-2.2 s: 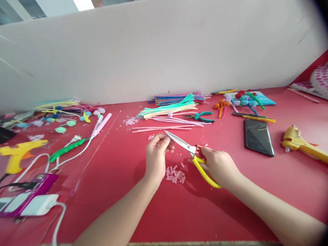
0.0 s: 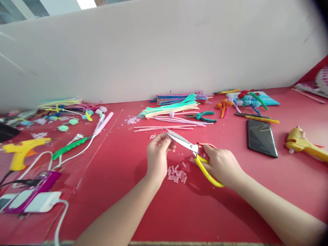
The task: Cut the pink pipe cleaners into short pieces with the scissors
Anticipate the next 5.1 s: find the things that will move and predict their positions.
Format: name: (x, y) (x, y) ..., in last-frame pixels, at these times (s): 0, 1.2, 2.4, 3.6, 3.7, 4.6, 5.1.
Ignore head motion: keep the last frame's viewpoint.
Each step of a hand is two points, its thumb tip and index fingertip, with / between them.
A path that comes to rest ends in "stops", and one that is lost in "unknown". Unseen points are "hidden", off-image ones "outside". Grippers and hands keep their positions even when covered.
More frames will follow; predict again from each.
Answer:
yellow and red handled scissors: (195, 149) (195, 143) (203, 143) (206, 140) (206, 140) (202, 145) (196, 149)
short pink pipe cleaner piece: (169, 134) (167, 136) (172, 138) (181, 141) (183, 143) (195, 156) (173, 135)
left hand: (171, 139)/(171, 138) (168, 138)/(168, 138) (172, 139)/(172, 143) (183, 145)/(183, 152) (178, 144)/(180, 144) (197, 158)/(195, 160) (174, 139)/(174, 137)
right hand: (197, 159)/(207, 157) (198, 153)/(203, 151) (209, 151)/(212, 155) (204, 155)/(208, 159) (204, 155)/(208, 159) (199, 157)/(204, 161) (197, 159)/(206, 159)

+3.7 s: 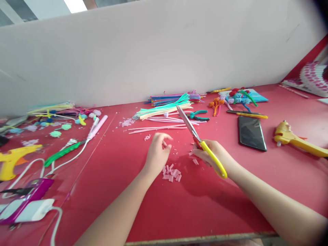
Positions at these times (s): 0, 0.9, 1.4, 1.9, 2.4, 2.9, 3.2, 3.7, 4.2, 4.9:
yellow and red handled scissors: (197, 139) (194, 143) (189, 148) (190, 147) (190, 147) (190, 147) (195, 142) (196, 141) (195, 142) (189, 148)
short pink pipe cleaner piece: (175, 142) (188, 154) (165, 135) (163, 134) (162, 133) (162, 134) (179, 143) (189, 156) (189, 156) (162, 134)
left hand: (171, 144)/(174, 144) (189, 156)/(188, 159) (166, 139)/(166, 137) (164, 139)/(165, 139) (164, 139)/(164, 136) (163, 138)/(164, 136) (179, 146)/(181, 148) (190, 157)/(190, 161) (190, 159)/(189, 160) (163, 137)/(163, 135)
right hand: (197, 153)/(200, 157) (191, 155)/(196, 158) (190, 157)/(199, 157) (191, 157)/(200, 154) (192, 156)/(201, 155) (194, 155)/(202, 155) (191, 152)/(196, 156) (194, 156)/(196, 159) (191, 154)/(194, 158) (190, 157)/(198, 155)

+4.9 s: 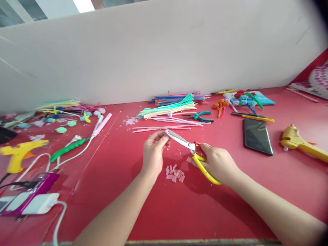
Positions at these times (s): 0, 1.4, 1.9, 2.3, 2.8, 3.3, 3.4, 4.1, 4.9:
yellow and red handled scissors: (193, 148) (193, 148) (194, 148) (203, 140) (200, 143) (193, 145) (194, 145) (193, 149) (193, 149)
short pink pipe cleaner piece: (167, 134) (167, 133) (167, 133) (191, 150) (195, 158) (176, 138) (173, 136) (167, 135) (167, 134)
left hand: (168, 137)/(168, 135) (169, 137)/(169, 135) (168, 137)/(168, 134) (191, 152)/(194, 157) (196, 161)/(195, 161) (178, 142)/(178, 142) (174, 140)/(174, 139) (169, 139)/(171, 138) (169, 138)/(170, 137)

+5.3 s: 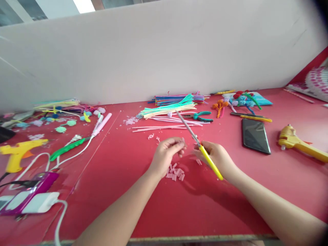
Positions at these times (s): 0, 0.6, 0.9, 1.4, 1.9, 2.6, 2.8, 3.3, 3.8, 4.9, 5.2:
yellow and red handled scissors: (198, 142) (204, 137) (200, 139) (193, 146) (191, 149) (191, 149) (191, 149) (198, 139) (203, 138) (204, 132) (199, 134)
short pink pipe cleaner piece: (183, 141) (178, 142) (193, 156) (174, 136) (166, 133) (166, 132) (166, 132) (182, 140) hidden hidden hidden
left hand: (183, 144)/(184, 144) (181, 145)/(180, 150) (193, 156)/(194, 159) (174, 140)/(175, 138) (167, 137)/(167, 137) (167, 137)/(167, 137) (167, 137)/(167, 137) (182, 143)/(183, 144) (176, 140)/(175, 149) (186, 140)/(183, 124) (169, 132)/(166, 118)
right hand: (195, 153)/(199, 157) (198, 151)/(199, 155) (197, 154)/(199, 157) (194, 157)/(203, 158) (193, 158)/(201, 157) (194, 157)/(201, 157) (195, 156)/(202, 158) (194, 146)/(199, 149) (204, 147)/(206, 150) (207, 139)/(211, 144) (207, 143)/(210, 142)

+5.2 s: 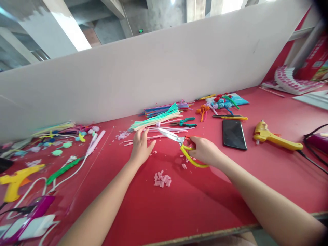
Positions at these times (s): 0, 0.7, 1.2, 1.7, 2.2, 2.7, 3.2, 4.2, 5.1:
yellow and red handled scissors: (181, 141) (180, 141) (178, 144) (180, 144) (181, 145) (181, 138) (178, 137) (177, 153) (177, 154)
short pink pipe cleaner piece: hidden hidden (161, 176) (176, 154) (178, 159) (166, 153) (155, 144) (149, 142) (149, 142)
left hand: (155, 143)/(152, 130) (154, 155)/(160, 150) (162, 172)/(162, 173) (175, 155)/(174, 153) (177, 160)/(177, 160) (166, 157)/(168, 156) (157, 147)/(158, 147) (150, 146)/(151, 145) (151, 146)/(151, 144)
right hand: (188, 149)/(191, 147) (184, 149)/(193, 150) (181, 153)/(189, 150) (181, 158)/(182, 159) (181, 159)/(184, 162) (183, 157)/(179, 157) (182, 158)/(174, 154) (178, 164)/(185, 158) (178, 163)/(187, 160)

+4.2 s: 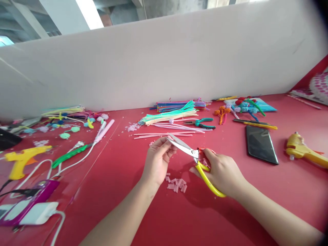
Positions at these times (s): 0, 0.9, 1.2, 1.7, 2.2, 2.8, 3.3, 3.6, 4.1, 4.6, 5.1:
yellow and red handled scissors: (196, 155) (196, 156) (196, 156) (205, 143) (203, 145) (199, 150) (196, 151) (195, 153) stops
short pink pipe cleaner piece: (169, 138) (170, 139) (169, 138) (194, 157) (197, 163) (195, 165) (174, 141) (169, 139) stops
left hand: (170, 144)/(171, 142) (172, 143)/(172, 141) (172, 143)/(171, 140) (193, 159)/(196, 161) (196, 164)/(199, 166) (197, 167)/(197, 170) (176, 146)/(176, 144) (171, 144)/(172, 141) stops
right hand: (198, 168)/(205, 162) (198, 167)/(208, 165) (199, 167)/(209, 165) (200, 158)/(200, 161) (200, 162)/(203, 167) (200, 165)/(202, 168) (199, 160)/(208, 163) (196, 164)/(205, 162) (197, 165)/(205, 162) stops

